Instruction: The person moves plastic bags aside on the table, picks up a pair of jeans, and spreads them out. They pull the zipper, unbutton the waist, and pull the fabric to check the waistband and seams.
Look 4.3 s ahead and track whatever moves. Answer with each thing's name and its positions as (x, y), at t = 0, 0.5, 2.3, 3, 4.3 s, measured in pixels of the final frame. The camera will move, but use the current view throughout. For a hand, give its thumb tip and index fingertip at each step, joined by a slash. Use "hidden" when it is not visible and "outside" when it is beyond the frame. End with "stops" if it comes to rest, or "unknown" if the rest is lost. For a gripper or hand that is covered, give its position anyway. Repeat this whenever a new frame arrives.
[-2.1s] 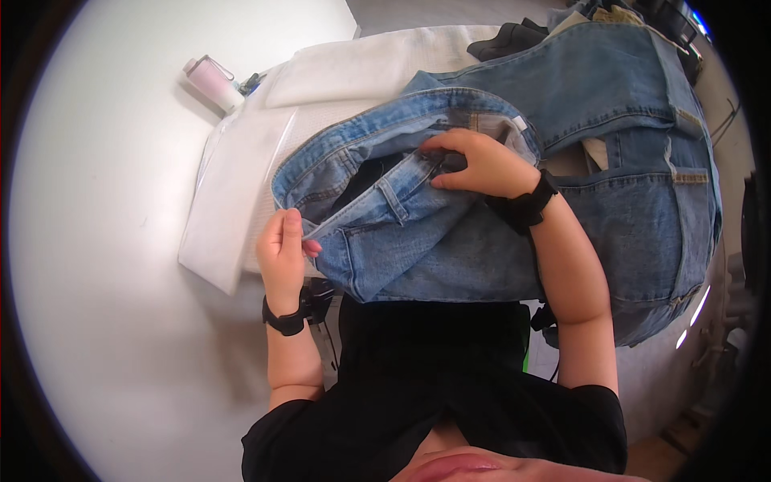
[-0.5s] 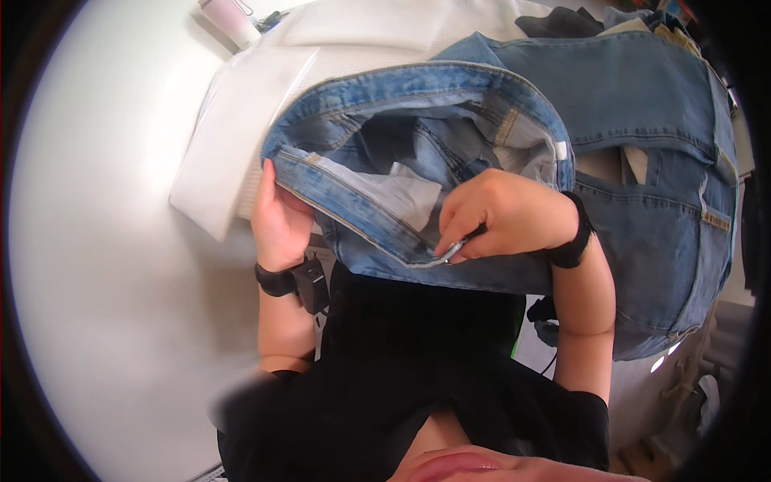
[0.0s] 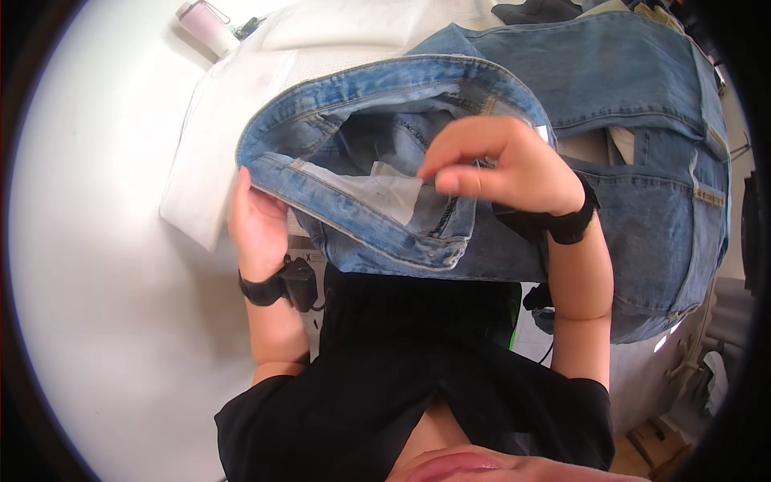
light blue jeans: (482, 157) (509, 156) (504, 154) (487, 146) (518, 146)
left hand: (247, 166)/(265, 146) (358, 143)/(371, 127) (357, 92)/(359, 73) (312, 118)/(322, 88) (340, 68)/(378, 74)
right hand: (447, 183)/(437, 168) (454, 125)/(438, 64) (456, 151)/(461, 145) (465, 154)/(465, 155) (466, 95)/(464, 70)

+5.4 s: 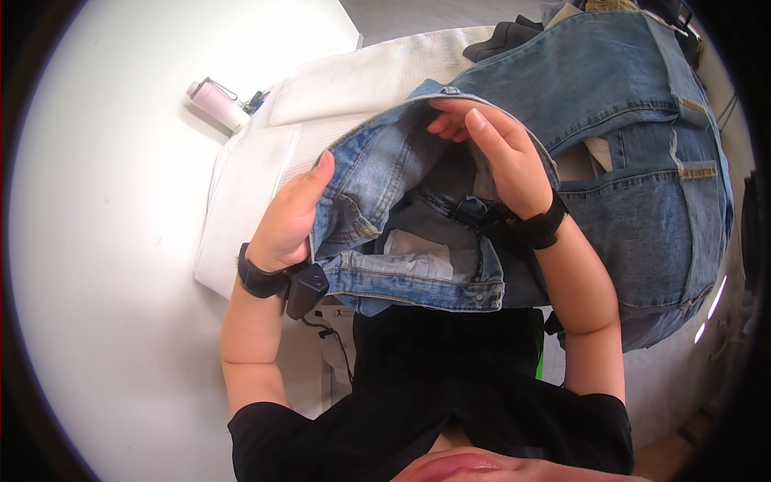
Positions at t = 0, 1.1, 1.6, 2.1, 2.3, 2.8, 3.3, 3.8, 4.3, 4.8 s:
light blue jeans: (488, 187) (494, 183) (488, 179) (486, 182) (486, 181) (483, 180) (484, 184) (476, 201) (479, 203) (478, 208)
left hand: (329, 146)/(372, 152) (331, 166)/(341, 151) (318, 150)/(355, 146) (313, 148)/(348, 144) (313, 147)/(347, 144) (306, 151)/(334, 147) (294, 217)/(276, 182) (299, 273)/(292, 236) (288, 263)/(283, 230) (256, 229)/(262, 220)
right hand: (475, 110)/(438, 103) (430, 166)/(418, 161) (424, 209)/(406, 175) (431, 204)/(419, 181) (432, 203)/(420, 181) (429, 203)/(417, 182) (428, 206)/(418, 184) (434, 203)/(417, 182) (440, 203)/(423, 180) (469, 171)/(452, 130)

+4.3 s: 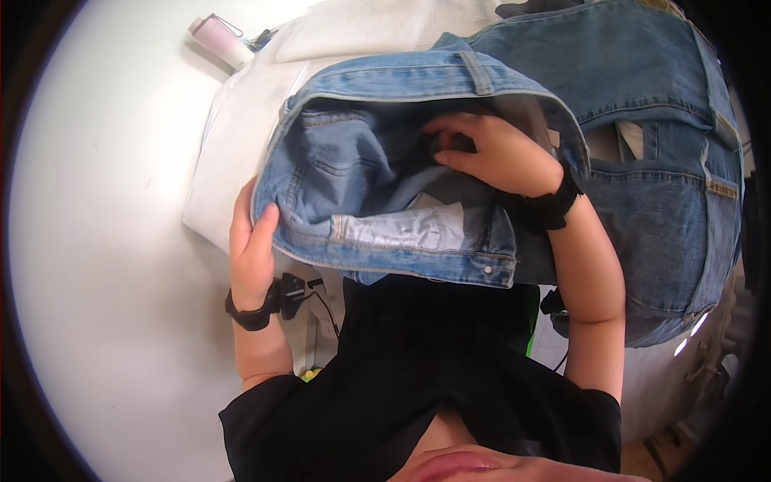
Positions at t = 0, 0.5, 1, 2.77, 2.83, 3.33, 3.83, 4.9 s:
light blue jeans: (494, 163) (492, 166) (510, 145) (484, 150) (493, 142) (474, 154) (480, 139) (449, 149)
left hand: (274, 208)/(272, 171) (245, 170)/(254, 160) (254, 158)/(261, 178) (261, 193)/(250, 191) (264, 190)/(255, 188) (265, 186)/(255, 184) (279, 212)/(274, 210) unknown
right hand: (451, 156)/(434, 128) (489, 125)/(475, 76) (488, 95)/(496, 111) (619, 293)/(627, 273) (658, 309)/(668, 293) (725, 255)/(736, 254) unknown

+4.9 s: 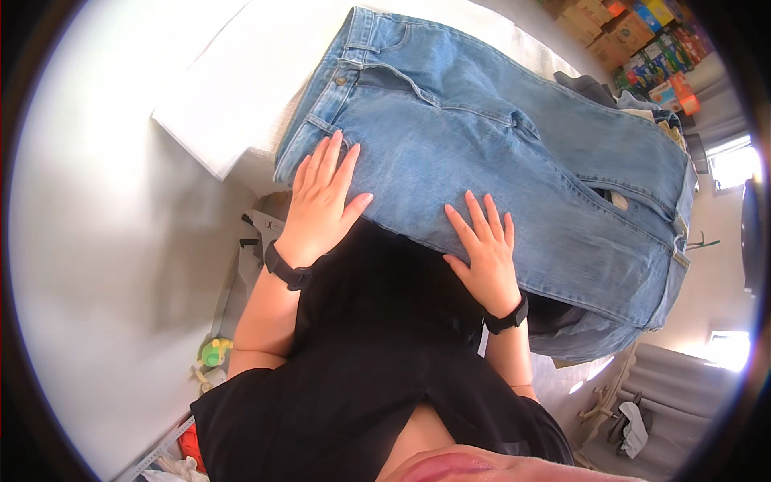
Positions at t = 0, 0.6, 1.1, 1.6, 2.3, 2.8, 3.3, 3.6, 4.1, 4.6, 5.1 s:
right hand: (456, 251)/(454, 205) (501, 191)/(492, 182) (505, 155)/(497, 145) (457, 145)/(449, 138) (465, 155)/(454, 154) (490, 267)/(489, 243) (501, 256)/(499, 246) (533, 227)/(536, 217) (466, 227)/(443, 222) (538, 188)/(508, 187) (536, 204)/(522, 208)

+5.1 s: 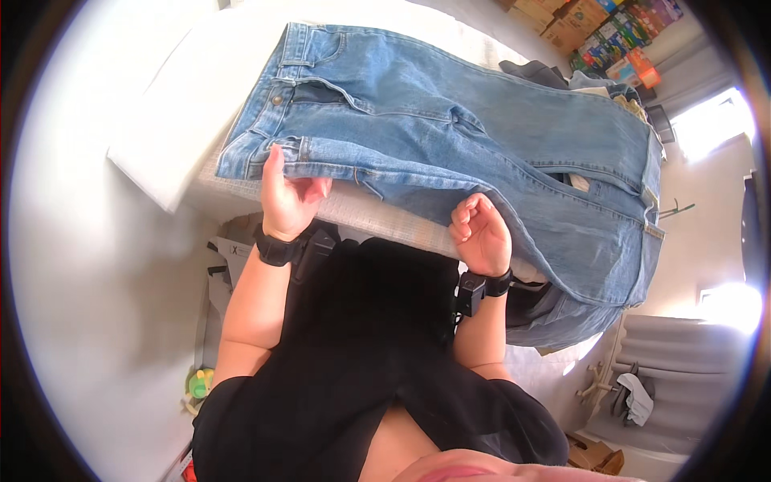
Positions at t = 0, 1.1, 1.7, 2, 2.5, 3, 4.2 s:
light blue jeans: (464, 145) (479, 142) (480, 156) (476, 158) (480, 156) stops
left hand: (274, 137)/(320, 173) (363, 151)/(380, 193) (360, 180)/(366, 189) (365, 182)/(370, 189) (390, 187)/(394, 195) (418, 197)/(424, 219) (409, 181)/(411, 197)
right hand: (491, 197)/(476, 203) (488, 201)/(472, 206) (480, 184)/(438, 212) (469, 196)/(446, 215) (473, 203)/(445, 211) (468, 202)/(433, 229) (479, 208)/(465, 212)

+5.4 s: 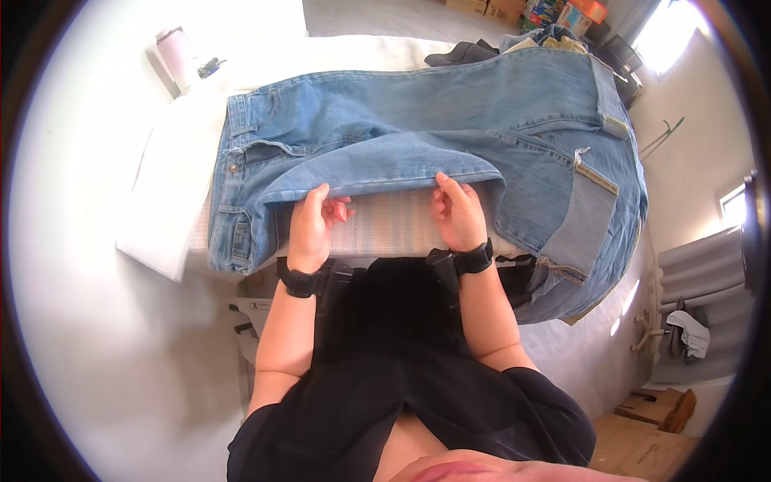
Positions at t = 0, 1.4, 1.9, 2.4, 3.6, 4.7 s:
light blue jeans: (410, 145) (406, 159) (409, 160) (412, 159) stops
left hand: (326, 179)/(347, 196) (365, 211)/(366, 218) (374, 223)/(372, 203) (363, 206)/(367, 214) (380, 205)/(380, 209) (331, 182)/(348, 200)
right hand: (446, 172)/(445, 184) (427, 192)/(415, 205) (420, 196)/(413, 202) (422, 199)/(415, 200) (426, 193)/(415, 206) (440, 188)/(425, 204)

